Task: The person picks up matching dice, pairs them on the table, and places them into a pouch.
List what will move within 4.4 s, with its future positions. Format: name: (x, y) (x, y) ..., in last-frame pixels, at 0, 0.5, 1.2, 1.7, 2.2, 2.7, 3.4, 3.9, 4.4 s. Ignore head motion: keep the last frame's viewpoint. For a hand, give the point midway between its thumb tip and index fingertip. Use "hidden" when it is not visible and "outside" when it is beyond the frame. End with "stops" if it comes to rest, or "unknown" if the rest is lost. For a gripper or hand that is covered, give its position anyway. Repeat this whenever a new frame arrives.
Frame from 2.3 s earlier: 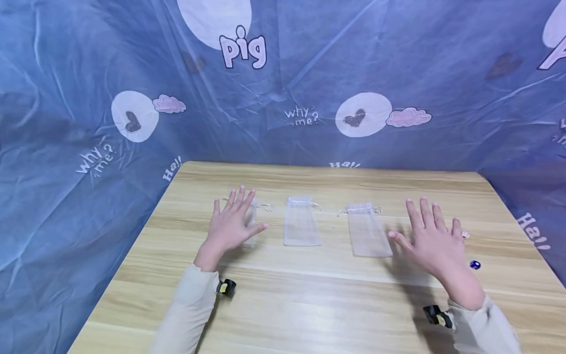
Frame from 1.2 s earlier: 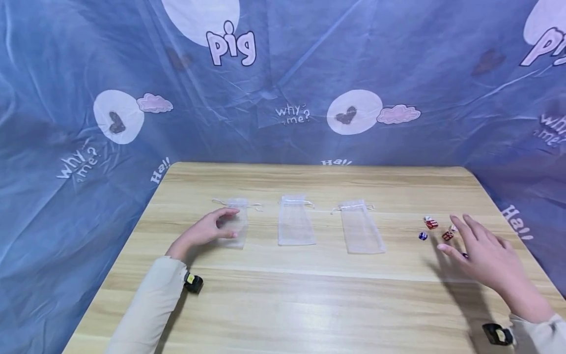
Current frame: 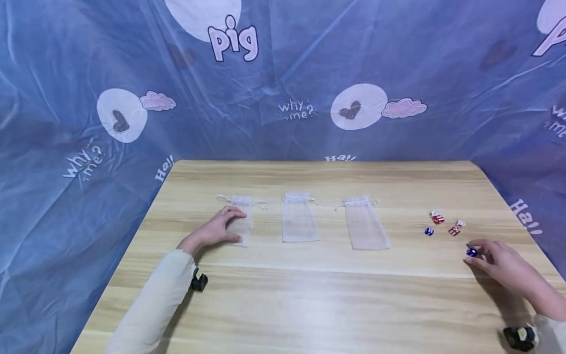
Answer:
blue die: (471, 252) (470, 252) (435, 245) (392, 258) (345, 269) (334, 269) stops
right hand: (476, 253) (479, 255) (443, 251) (398, 262) (353, 273) (339, 275) (380, 250) (433, 231) (442, 233)

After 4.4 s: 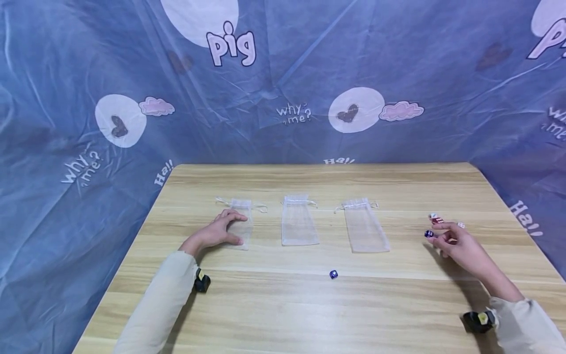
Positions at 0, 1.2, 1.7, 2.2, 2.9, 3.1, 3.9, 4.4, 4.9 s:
blue die: (429, 234) (427, 235) (398, 245) (359, 265) (343, 271) (343, 272) (343, 273) (343, 273) hidden
right hand: (441, 235) (437, 237) (409, 249) (367, 271) (349, 275) (349, 275) (344, 237) (291, 214) (264, 217)

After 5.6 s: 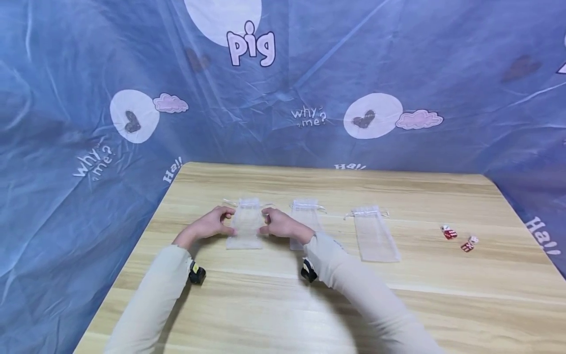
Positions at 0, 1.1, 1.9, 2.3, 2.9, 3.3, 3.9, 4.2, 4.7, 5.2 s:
sheer white drawstring pouch: (246, 224) (244, 225) (248, 226) (249, 228) (249, 233) stops
left hand: (239, 224) (236, 218) (238, 220) (241, 223) (252, 227) (255, 230) (257, 229) (259, 227) stops
right hand: (264, 222) (259, 216) (264, 216) (265, 220) (263, 219) (264, 219) (284, 221) (304, 236) (345, 263) (355, 286)

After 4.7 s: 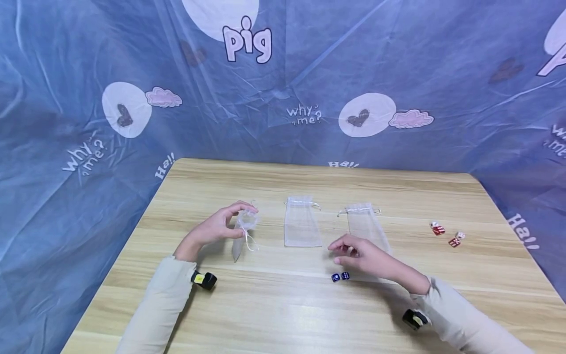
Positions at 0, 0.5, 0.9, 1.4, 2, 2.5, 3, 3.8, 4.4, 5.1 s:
blue die: (335, 277) (335, 277) (335, 277) (335, 277) (335, 277) (335, 277) (335, 277) (335, 277) (334, 272) (290, 228)
blue die: (345, 275) (345, 275) (344, 271) (305, 226) (259, 217) hidden hidden hidden hidden hidden
right hand: (338, 258) (348, 280) (348, 276) (310, 231) (263, 219) (261, 215) (302, 226) (336, 275) (340, 276) (295, 232)

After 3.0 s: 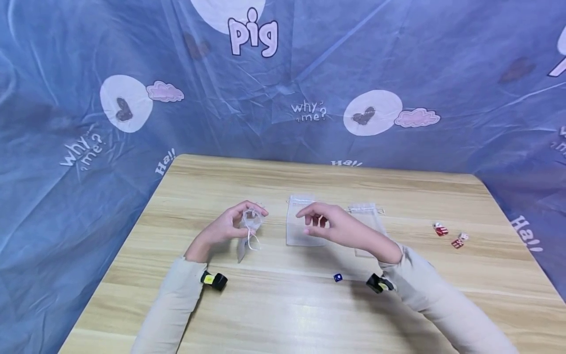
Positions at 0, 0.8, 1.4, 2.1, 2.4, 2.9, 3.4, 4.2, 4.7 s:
blue die: (338, 277) (338, 277) (337, 272) (295, 228) (266, 217) (253, 219) hidden hidden hidden
right hand: (306, 226) (340, 276) (344, 277) (300, 232) (271, 220) (258, 221) (264, 214) (263, 220) (259, 223)

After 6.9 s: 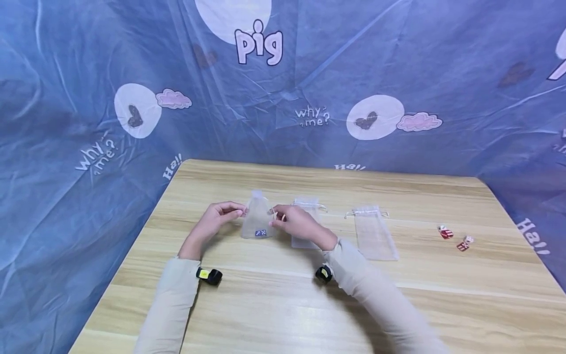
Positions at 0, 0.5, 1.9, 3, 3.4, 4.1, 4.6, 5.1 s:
left hand: (247, 212) (249, 215) (274, 211) (321, 219) (323, 225) (324, 239) stops
right hand: (274, 220) (268, 224) (314, 211) (448, 208) (471, 231) (473, 249) (469, 251) (458, 255)

